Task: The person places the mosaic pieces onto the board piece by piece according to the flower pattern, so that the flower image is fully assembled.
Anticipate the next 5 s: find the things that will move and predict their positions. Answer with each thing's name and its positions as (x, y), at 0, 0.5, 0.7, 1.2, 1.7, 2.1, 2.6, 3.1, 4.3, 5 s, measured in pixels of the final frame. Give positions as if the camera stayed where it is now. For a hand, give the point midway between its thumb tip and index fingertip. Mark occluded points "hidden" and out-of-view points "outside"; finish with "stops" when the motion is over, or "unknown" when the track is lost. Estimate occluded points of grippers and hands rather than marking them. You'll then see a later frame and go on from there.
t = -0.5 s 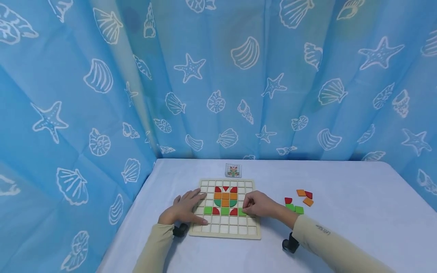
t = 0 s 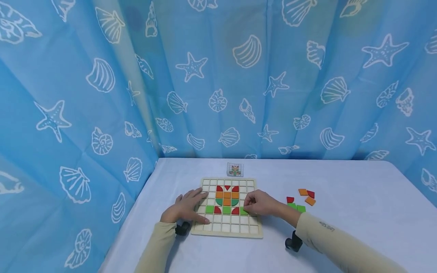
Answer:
green square tile: (301, 209) (301, 209) (301, 209) (301, 209) (301, 209) (301, 209) (302, 208) (300, 197) (252, 196) (229, 211)
right hand: (246, 205) (253, 196) (261, 191) (280, 192) (296, 199) (298, 207) (299, 208) (298, 196) (253, 192) (231, 206)

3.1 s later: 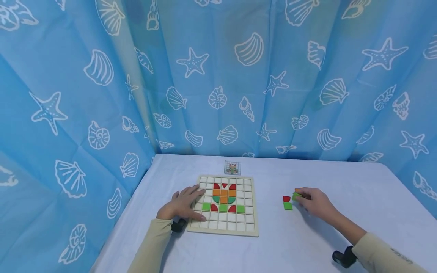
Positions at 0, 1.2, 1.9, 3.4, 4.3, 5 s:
green square tile: (297, 196) (249, 194) (227, 209) (223, 217) stops
right hand: (294, 195) (250, 190) (228, 204) (225, 214) (226, 210) (265, 193)

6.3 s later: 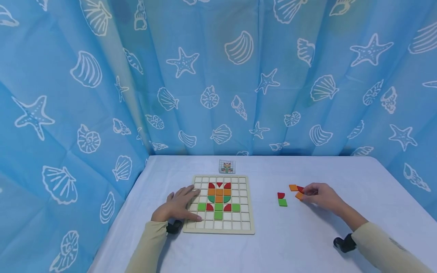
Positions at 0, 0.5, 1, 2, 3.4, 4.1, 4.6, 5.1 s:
orange square tile: (300, 196) (300, 196) (300, 195) (285, 177) (211, 210) (210, 214) stops
right hand: (301, 194) (299, 195) (298, 194) (281, 176) (211, 203) (209, 208) stops

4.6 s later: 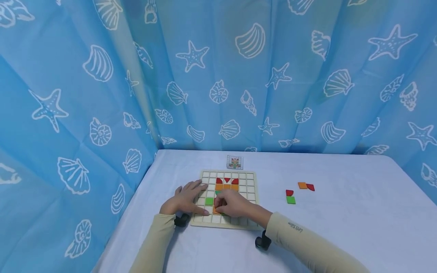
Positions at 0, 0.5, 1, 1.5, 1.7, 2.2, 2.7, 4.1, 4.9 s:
red quarter-circle tile: (311, 187) (311, 187) (311, 187) (311, 187) (311, 187) (311, 187) (311, 187) (305, 174) (230, 193)
right hand: (219, 206) (219, 206) (232, 196) (264, 192) (276, 189) (299, 186) (316, 184) (302, 175) (231, 189)

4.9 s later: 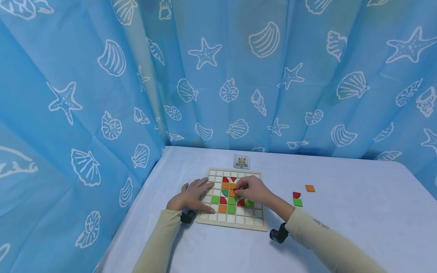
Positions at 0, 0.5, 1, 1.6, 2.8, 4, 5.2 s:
red quarter-circle tile: (237, 193) (218, 204) (216, 207) stops
right hand: (237, 189) (219, 200) (218, 203) (219, 203) (255, 190) (304, 179) (307, 185)

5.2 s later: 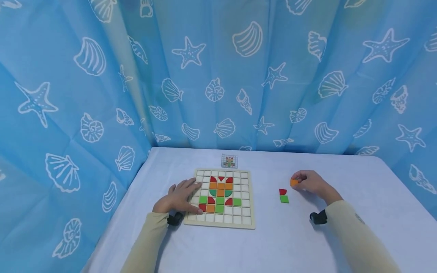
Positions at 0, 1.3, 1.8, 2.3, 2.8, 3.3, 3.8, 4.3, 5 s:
orange square tile: (294, 182) (248, 187) (232, 202) (228, 208) stops
right hand: (293, 182) (250, 184) (235, 197) (230, 204) (229, 206) (229, 204) (246, 197) (275, 185) (282, 188)

